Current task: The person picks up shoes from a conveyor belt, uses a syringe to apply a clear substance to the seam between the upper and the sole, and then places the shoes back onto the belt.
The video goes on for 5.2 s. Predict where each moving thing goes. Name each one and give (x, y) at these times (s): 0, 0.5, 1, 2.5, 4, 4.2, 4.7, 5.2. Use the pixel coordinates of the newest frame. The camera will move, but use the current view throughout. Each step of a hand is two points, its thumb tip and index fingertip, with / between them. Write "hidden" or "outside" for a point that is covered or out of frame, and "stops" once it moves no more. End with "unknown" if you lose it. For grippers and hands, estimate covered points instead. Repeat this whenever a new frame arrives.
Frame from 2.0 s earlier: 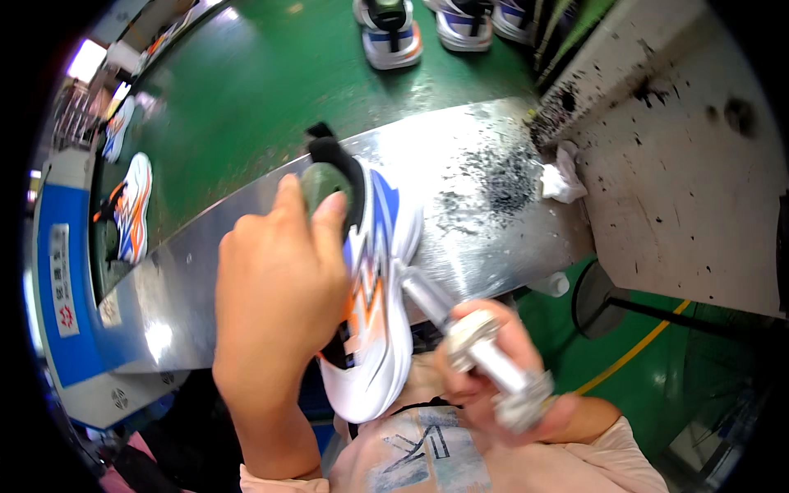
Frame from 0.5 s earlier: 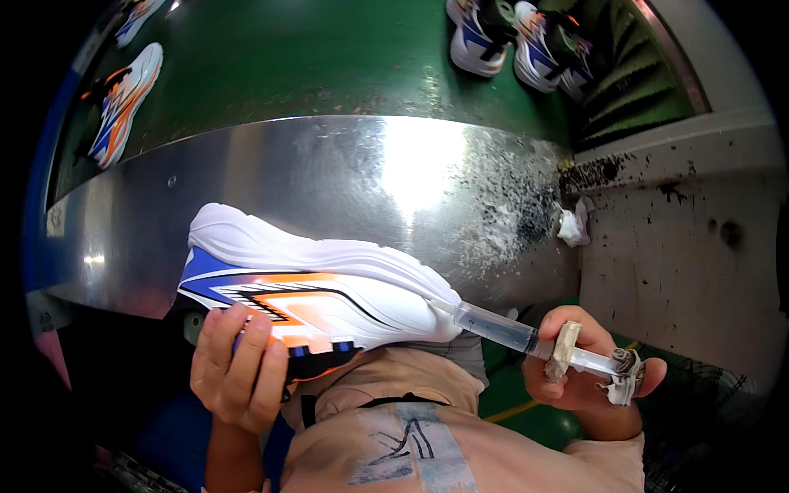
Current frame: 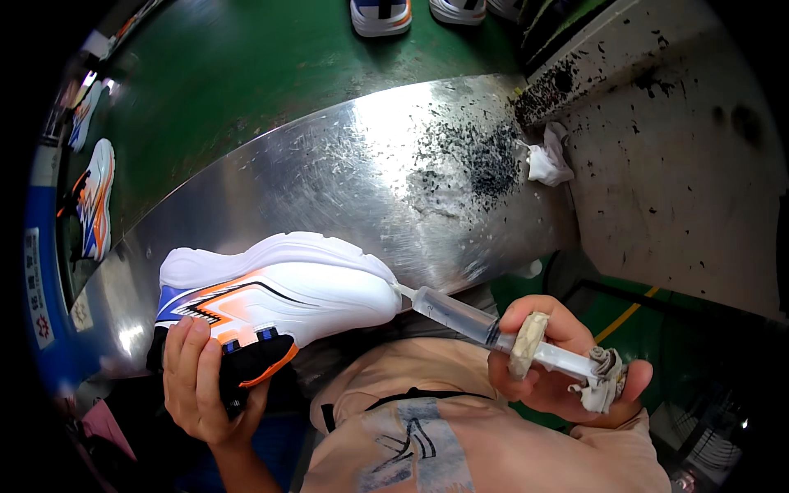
clear syringe with taped grips: (508, 341) (480, 349) (456, 333) (460, 227) (499, 274) (492, 256) (489, 251) (487, 248)
white sneaker with orange and blue stripes: (274, 306) (282, 276) (282, 234) (290, 27) stops
white sneaker with orange and blue stripes: (91, 201) (91, 201) (91, 201) (100, 201) (262, 270) (265, 294) (262, 273) (264, 265)
left hand: (265, 359)/(211, 338) (244, 329)/(203, 274) (227, 269)/(212, 180) (80, 242)/(89, 241) (272, 333)/(247, 274) (287, 365)/(244, 320) (266, 338)/(249, 273) (262, 320)/(250, 245)
right hand: (681, 367)/(474, 313) (610, 446)/(472, 326) (503, 427)/(453, 327) (424, 306)/(454, 205) (521, 362)/(479, 230) (476, 346)/(483, 227) (482, 336)/(480, 210) (481, 332)/(482, 202)

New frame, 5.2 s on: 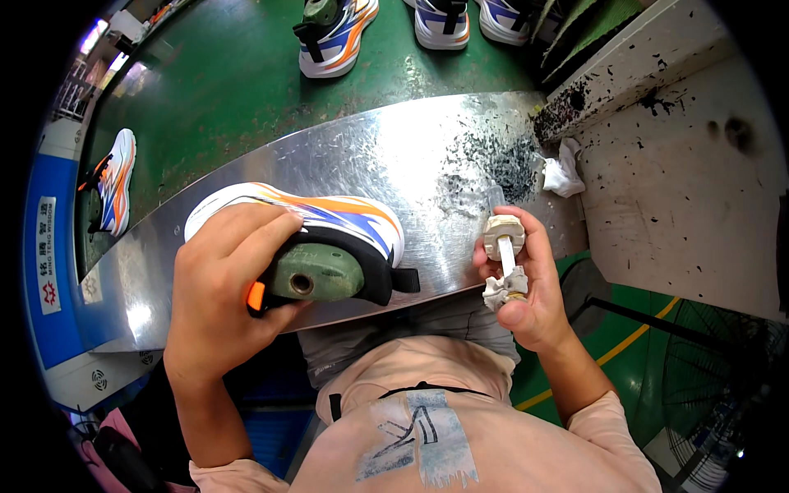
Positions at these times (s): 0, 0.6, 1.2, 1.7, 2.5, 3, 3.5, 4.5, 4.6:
clear syringe with taped grips: (503, 243) (504, 236) (497, 209) (494, 212) (498, 251) (193, 215) (170, 217) (325, 324) (331, 325)
white sneaker with orange and blue stripes: (300, 244) (300, 270) (307, 253) (315, 253) (284, 282) (269, 285) (282, 282) (266, 290) (267, 290)
left hand: (293, 292)/(296, 219) (286, 323)/(289, 266) (292, 304)/(300, 230) (289, 306)/(301, 234) (302, 342)/(281, 297) (311, 362)/(311, 353) (322, 371)/(317, 357) (298, 360)/(299, 352) (298, 359)/(297, 351)
right hand: (494, 313)/(500, 205) (494, 312)/(502, 199) (462, 286)/(496, 180) (457, 289)/(490, 183) (470, 328)/(499, 221) unknown

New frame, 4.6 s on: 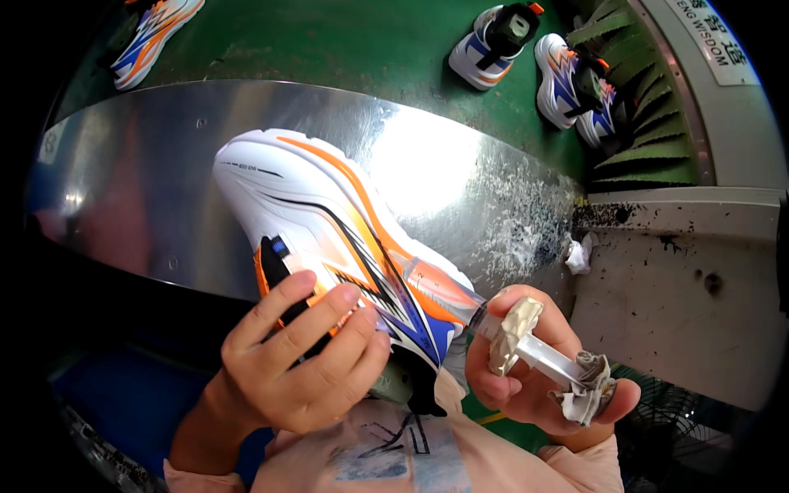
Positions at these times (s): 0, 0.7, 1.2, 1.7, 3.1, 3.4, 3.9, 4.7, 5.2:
clear syringe with taped grips: (499, 330) (535, 349) (540, 344) (536, 338) (514, 232) (446, 256) (550, 350) (563, 369) (540, 352)
white sneaker with orange and blue stripes: (345, 259) (400, 266) (428, 270) (436, 249) (417, 280) (315, 293) (351, 315) (387, 288) (414, 239)
left hand: (358, 351)/(373, 344) (390, 342)/(387, 298) (416, 344)/(399, 257) (389, 288)/(449, 202) (400, 330)/(455, 284) (339, 351)/(357, 355) (315, 373)/(325, 389) (330, 334)/(337, 300) (363, 259)/(389, 162)
right hand: (653, 375)/(460, 304) (632, 372)/(506, 328) (612, 370)/(516, 324) (599, 367)/(500, 313) (588, 227)/(512, 214) (653, 189)/(416, 240) (693, 359)/(531, 336) (642, 406)/(531, 348) (585, 441)/(517, 333)

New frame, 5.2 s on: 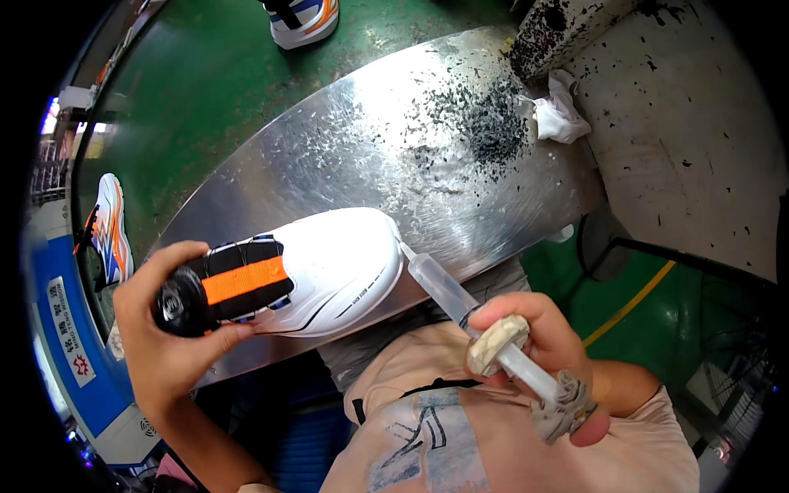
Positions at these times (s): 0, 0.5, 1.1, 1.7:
clear syringe with taped grips: (491, 338) (530, 189) (308, 230) (292, 233)
white sneaker with orange and blue stripes: (286, 276) (203, 234) (229, 273) (225, 277)
left hand: (246, 331)/(199, 259) (170, 264)/(161, 243) (182, 263)/(165, 249) (183, 267)/(165, 247)
right hand: (593, 472)/(458, 311) (563, 395)/(492, 141) (291, 315)/(308, 181) (285, 314)/(288, 195)

